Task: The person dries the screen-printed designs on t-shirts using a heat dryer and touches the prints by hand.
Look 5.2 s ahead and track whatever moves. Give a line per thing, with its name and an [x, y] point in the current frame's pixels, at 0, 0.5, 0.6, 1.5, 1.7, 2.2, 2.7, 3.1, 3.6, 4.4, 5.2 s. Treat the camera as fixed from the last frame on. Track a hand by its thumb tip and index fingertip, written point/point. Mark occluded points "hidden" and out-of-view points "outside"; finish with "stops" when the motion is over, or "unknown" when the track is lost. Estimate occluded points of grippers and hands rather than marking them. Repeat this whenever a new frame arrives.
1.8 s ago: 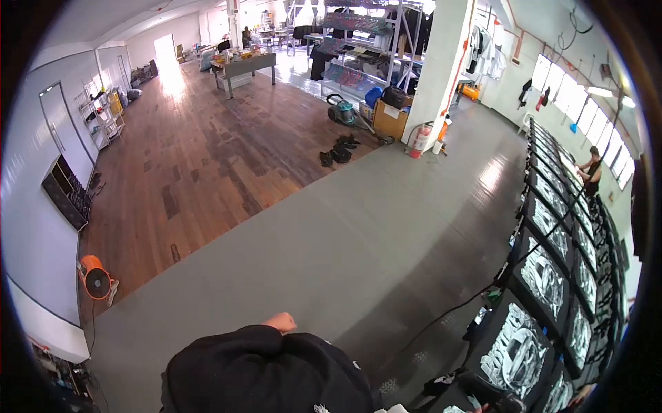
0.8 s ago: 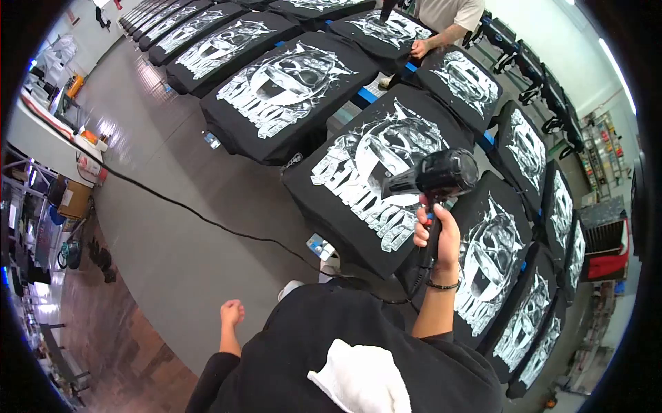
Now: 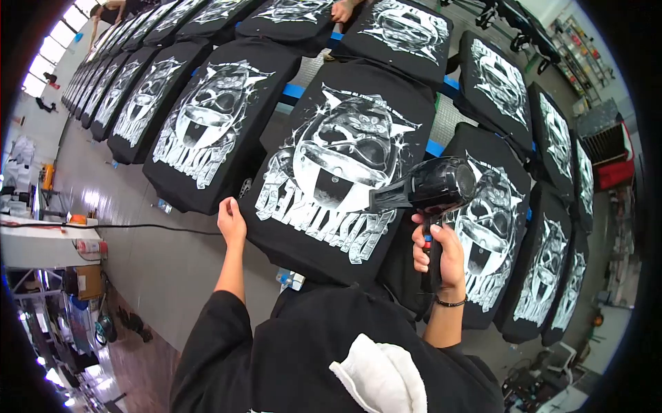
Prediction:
black hair dryer: [434, 187] [345, 134] [341, 121] [420, 142] [385, 111] [450, 110] [357, 58] [419, 69] [478, 167] [501, 210] [469, 180]
right hand: [435, 226]/[419, 220] [348, 171]/[333, 170] [341, 158]/[330, 158] [415, 175]/[397, 168] [382, 144]/[365, 141] [443, 131]/[431, 126] [354, 81]/[342, 82] [411, 90]/[402, 89] [459, 196]/[447, 185] [477, 232]/[472, 222] [443, 207]/[439, 202]

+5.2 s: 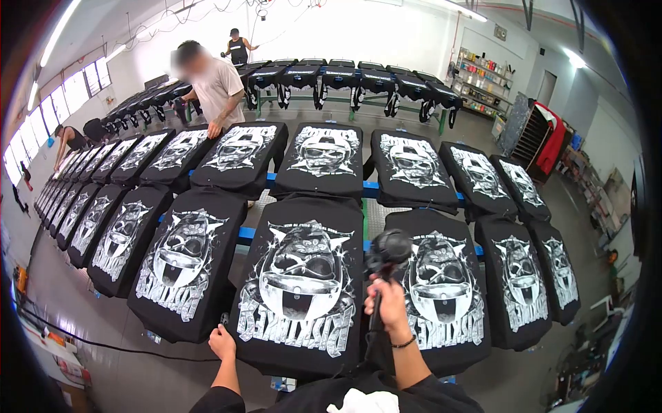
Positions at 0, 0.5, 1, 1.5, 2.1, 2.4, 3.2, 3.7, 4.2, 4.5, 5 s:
black hair dryer: [388, 254] [308, 292] [401, 251] [301, 288] [389, 261] [299, 298] [350, 274] [375, 257] [335, 281] [332, 283] [374, 274]
left hand: [219, 324]/[222, 334] [219, 325]/[222, 334] [219, 325]/[223, 334] [220, 325]/[223, 336] [220, 326]/[223, 335] [220, 326]/[223, 335] [221, 326]/[223, 335] [221, 327]/[223, 334] [221, 327]/[223, 335] [221, 327]/[223, 334] [219, 317]/[216, 315]
right hand: [377, 281]/[373, 280] [316, 325]/[308, 325] [389, 279]/[384, 277] [309, 319]/[304, 322] [380, 291]/[375, 289] [312, 329]/[306, 330] [350, 306]/[345, 305] [371, 288]/[365, 287] [339, 309]/[336, 316] [338, 312]/[335, 318] [371, 304]/[364, 304]

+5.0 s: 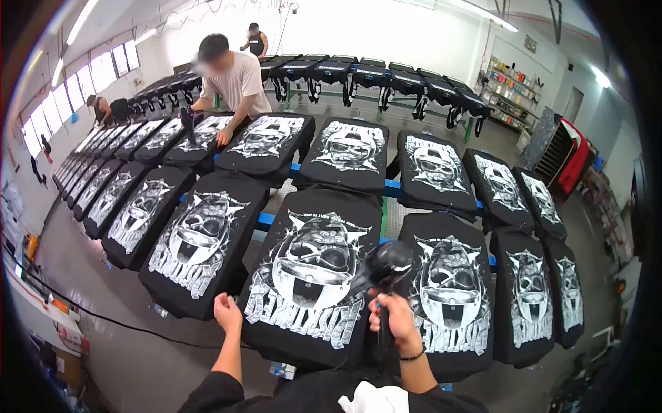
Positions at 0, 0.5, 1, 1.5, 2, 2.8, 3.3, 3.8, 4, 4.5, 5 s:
black hair dryer: [387, 267] [392, 259] [377, 263] [351, 255] [345, 259] [300, 283] [274, 294] [273, 294] [282, 282] [305, 255] [303, 253]
left hand: [229, 296]/[226, 295] outside/[276, 374] outside unknown
right hand: [380, 297]/[373, 297] [390, 292]/[381, 290] [377, 296]/[368, 294] [353, 282]/[348, 288] [346, 289]/[340, 287] [310, 309]/[297, 308] [282, 322]/[270, 317] [281, 322]/[270, 318] [291, 311]/[280, 307] [312, 287]/[301, 286] [308, 281]/[297, 282]

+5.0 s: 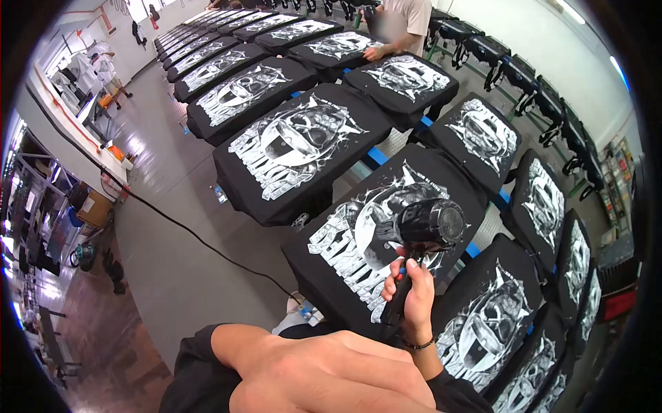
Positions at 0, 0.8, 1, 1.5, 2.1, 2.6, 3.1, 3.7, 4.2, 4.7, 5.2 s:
black hair dryer: [424, 226] [377, 213] [362, 214] [403, 207] [420, 143] [478, 175] [419, 214] [308, 237] [301, 261] [233, 283] [249, 306]
right hand: [413, 260]/[398, 251] [363, 272]/[370, 236] [400, 266]/[393, 255] [457, 246]/[468, 246] [459, 247]/[470, 246] [460, 247]/[471, 248] [458, 248]/[468, 249] [571, 390]/[306, 411] unknown

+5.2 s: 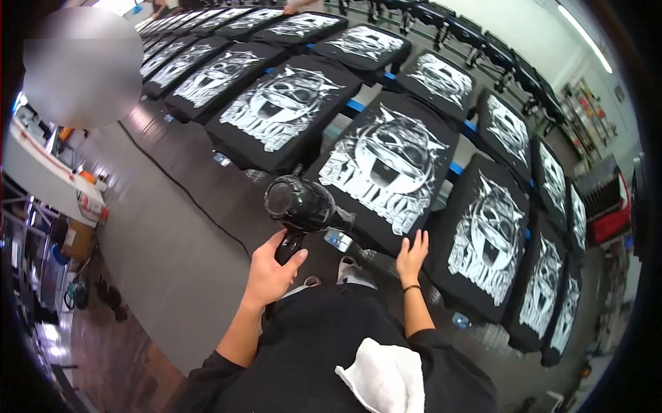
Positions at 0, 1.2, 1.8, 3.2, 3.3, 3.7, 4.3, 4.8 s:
black hair dryer: [302, 206] [399, 145] [354, 106] [349, 139] [352, 145] [398, 164] [406, 133] [388, 105]
left hand: [308, 252]/[296, 233] [401, 177]/[387, 165] [362, 133]/[341, 122] [359, 172]/[341, 160] [362, 178]/[344, 168] [399, 193]/[385, 181] [406, 162]/[390, 147] [393, 133]/[377, 123]
right hand: [406, 240]/[419, 231] [443, 179]/[435, 182] [444, 178]/[428, 184] [445, 173]/[439, 175] [445, 173]/[440, 175] [445, 172]/[444, 174] stops

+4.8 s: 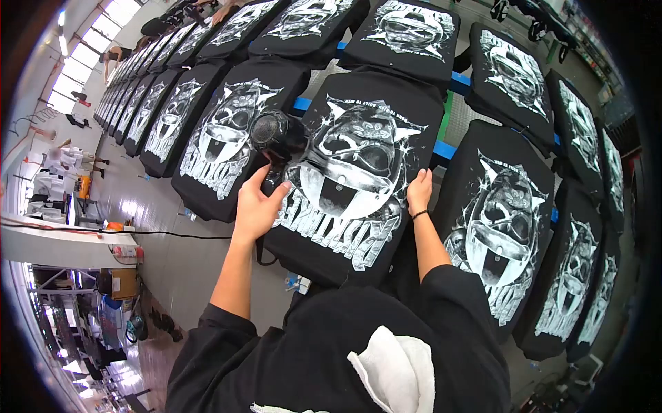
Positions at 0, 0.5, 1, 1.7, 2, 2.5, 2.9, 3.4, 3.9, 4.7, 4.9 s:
black hair dryer: [280, 140] [310, 100] [314, 58] [377, 121] [319, 175] [252, 195] [313, 172] [296, 173] [234, 195] [315, 161] [275, 162]
left hand: [290, 185]/[276, 169] [311, 140]/[295, 125] [319, 86]/[302, 76] [366, 169]/[354, 147] [315, 226]/[306, 202] [264, 240]/[251, 221] [311, 225]/[302, 206] [297, 223]/[285, 198] [252, 239]/[243, 220] [313, 216]/[301, 193] [283, 211]/[268, 191]

